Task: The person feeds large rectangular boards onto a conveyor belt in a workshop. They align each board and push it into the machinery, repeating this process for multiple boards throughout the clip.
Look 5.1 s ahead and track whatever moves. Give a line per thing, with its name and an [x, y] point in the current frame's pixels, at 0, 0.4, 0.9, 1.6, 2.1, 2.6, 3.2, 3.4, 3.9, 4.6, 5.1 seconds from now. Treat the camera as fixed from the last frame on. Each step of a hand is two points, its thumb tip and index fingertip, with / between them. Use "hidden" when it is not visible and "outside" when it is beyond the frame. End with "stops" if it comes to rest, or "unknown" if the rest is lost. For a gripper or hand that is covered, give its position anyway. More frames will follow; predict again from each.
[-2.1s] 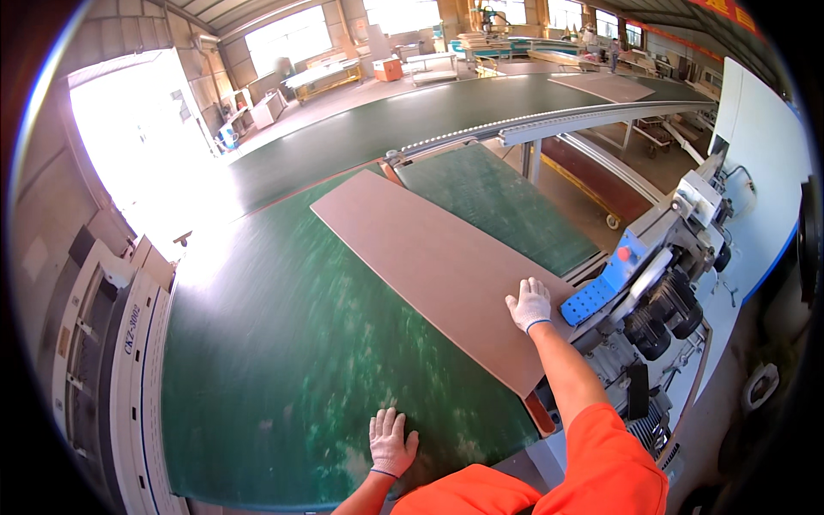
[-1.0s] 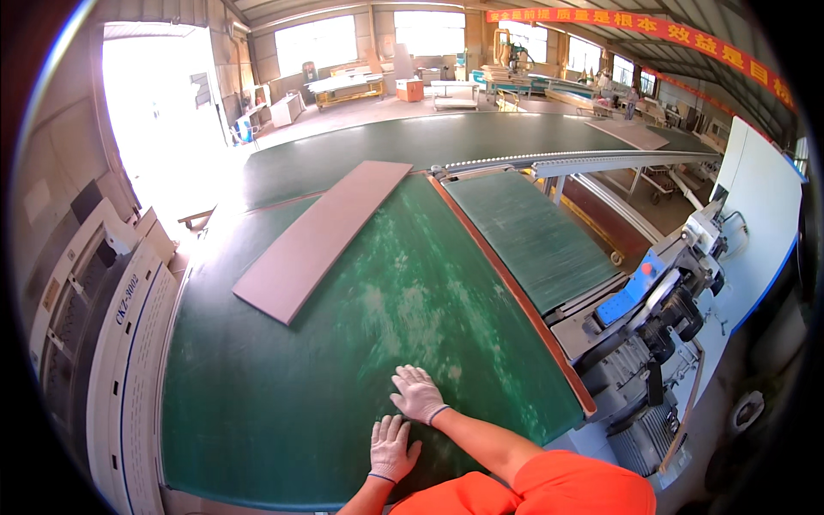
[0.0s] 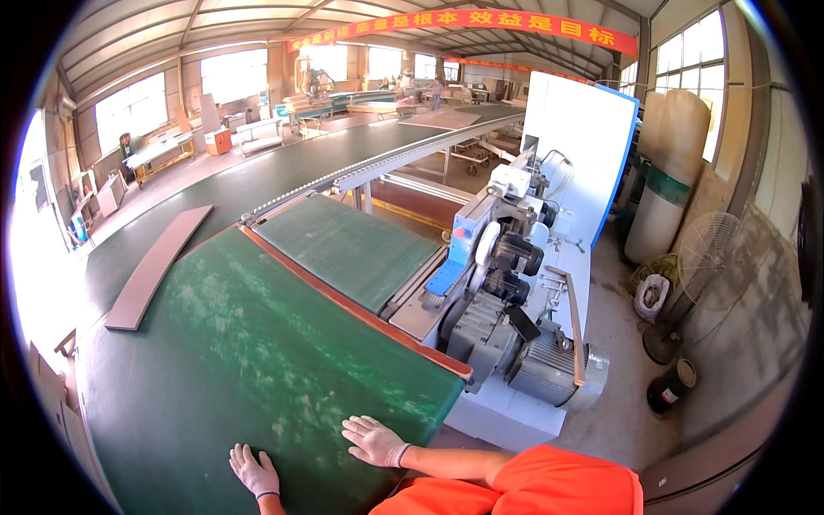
left hand: [261, 456]/[246, 448] [280, 447]/[263, 440] [306, 432]/[290, 422] [282, 429]/[267, 418] [271, 435]/[256, 425] [266, 439]/[251, 428] unknown
right hand: [351, 449]/[345, 430] [388, 436]/[382, 418] [402, 419]/[402, 400] [376, 431]/[378, 413] [362, 439]/[362, 420] [357, 445]/[358, 426] stops

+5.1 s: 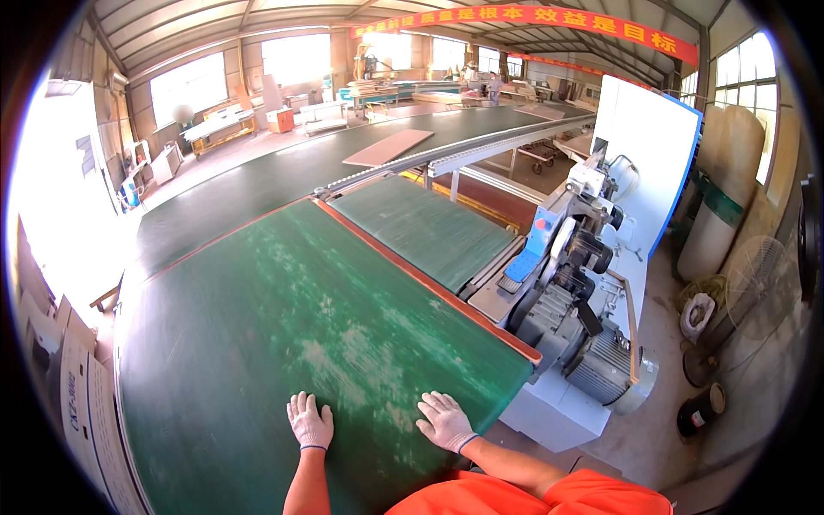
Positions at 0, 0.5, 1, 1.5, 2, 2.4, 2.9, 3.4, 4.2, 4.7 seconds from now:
right hand: [419, 422]/[422, 403] [418, 423]/[421, 404] [417, 422]/[420, 404] [417, 423]/[420, 404] [419, 423]/[422, 404] [419, 423]/[422, 404] [421, 427]/[424, 409] [435, 428]/[435, 410] [470, 426]/[469, 400] [460, 412]/[465, 389]

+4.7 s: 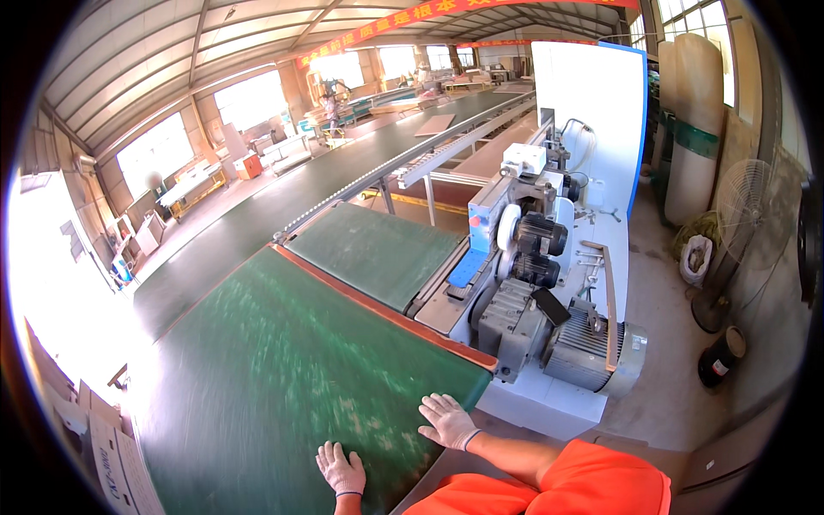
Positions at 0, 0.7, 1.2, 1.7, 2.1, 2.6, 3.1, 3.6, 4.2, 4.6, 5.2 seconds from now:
left hand: [354, 455]/[336, 446] [324, 460]/[308, 452] [327, 460]/[310, 454] unknown
right hand: [421, 429]/[423, 406] [388, 436]/[389, 411] unknown

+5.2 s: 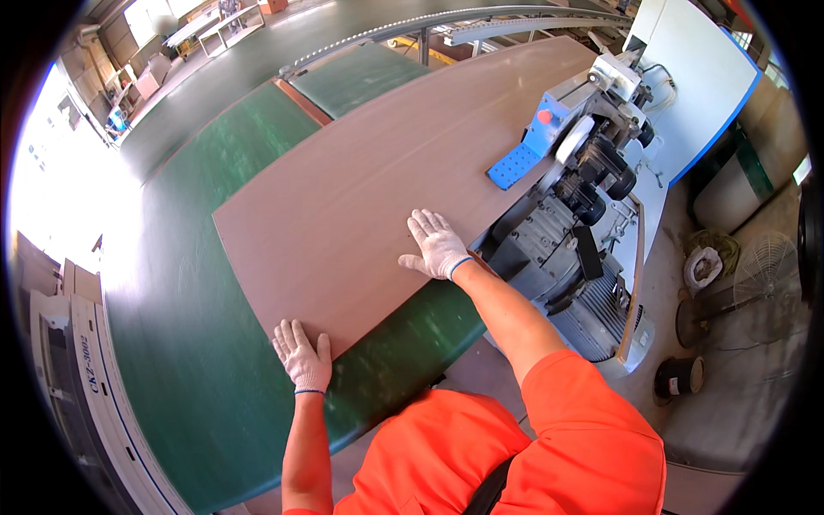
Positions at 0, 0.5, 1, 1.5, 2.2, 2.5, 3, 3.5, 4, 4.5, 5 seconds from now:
wide brown board with yellow label: [386, 180] [386, 180] [386, 180] [386, 180] [386, 180] [386, 180] [386, 180] [386, 180] [386, 180] [386, 180] [119, 357]
left hand: [322, 339]/[293, 323] [307, 348]/[277, 336] [301, 350]/[271, 339] [265, 376]/[240, 371] [262, 478]/[245, 482] outside outside outside outside [107, 404]/[102, 394] [98, 343]/[105, 343]

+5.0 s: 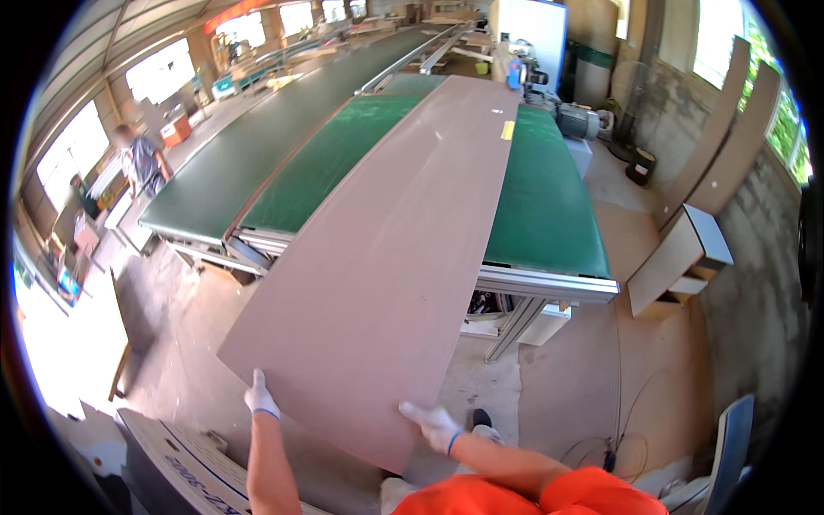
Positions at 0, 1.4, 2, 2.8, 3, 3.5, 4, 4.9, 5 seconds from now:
wide brown board with yellow label: [406, 232] [418, 346] [342, 299] [200, 266] [192, 246] [160, 232] [114, 195] [212, 180] [217, 179]
left hand: [257, 368]/[263, 377] [358, 511]/outside [377, 492]/[397, 491] [175, 402]/[184, 411] [159, 376]/[168, 385] [115, 314]/[117, 322] [77, 213]/[87, 216] [169, 247]/[171, 258] [172, 248]/[175, 261]
right hand: [411, 397]/[415, 392] [586, 430]/[594, 426] [556, 335]/[563, 332] [326, 358]/[340, 369] [285, 349]/[301, 364] [198, 330]/[208, 346] [133, 274]/[146, 267] [206, 276]/[214, 280] [213, 274]/[220, 282]

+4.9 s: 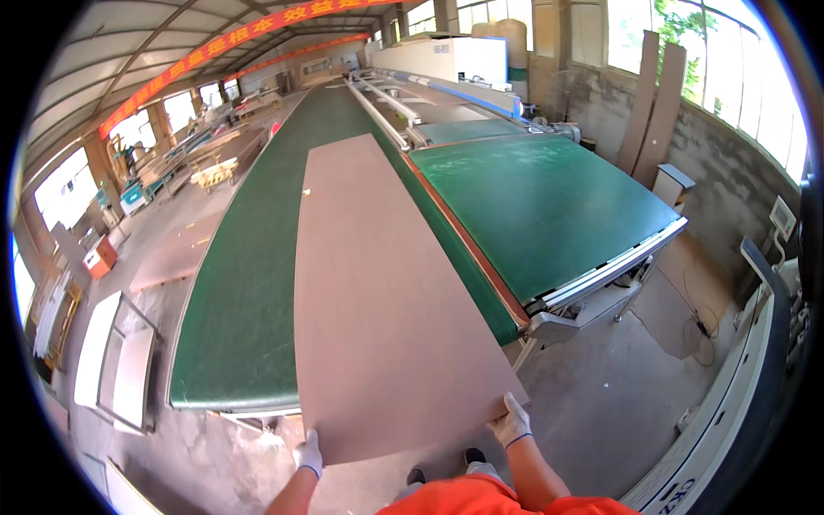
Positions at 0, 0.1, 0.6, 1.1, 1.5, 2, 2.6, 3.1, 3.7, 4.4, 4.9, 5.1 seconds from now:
wide brown board with yellow label: [376, 277] [376, 275] [367, 185] stops
left hand: [312, 422]/[314, 435] [312, 420]/[320, 436] [372, 481]/[371, 477] [484, 444]/[471, 448] [561, 392]/[551, 400] [595, 350]/[583, 355] [599, 378]/[588, 388] [620, 397]/[612, 409] [602, 422]/[597, 427] [612, 398]/[605, 402] stops
right hand: [511, 390]/[504, 391] [504, 384]/[501, 390] [515, 449]/[523, 452] [607, 483]/[599, 494] [614, 427]/[610, 441] [646, 365]/[645, 379] [658, 332]/[660, 343] [658, 339]/[661, 347] [658, 356]/[661, 361] [654, 349]/[656, 351] [665, 363]/[666, 366] [666, 362]/[667, 365]

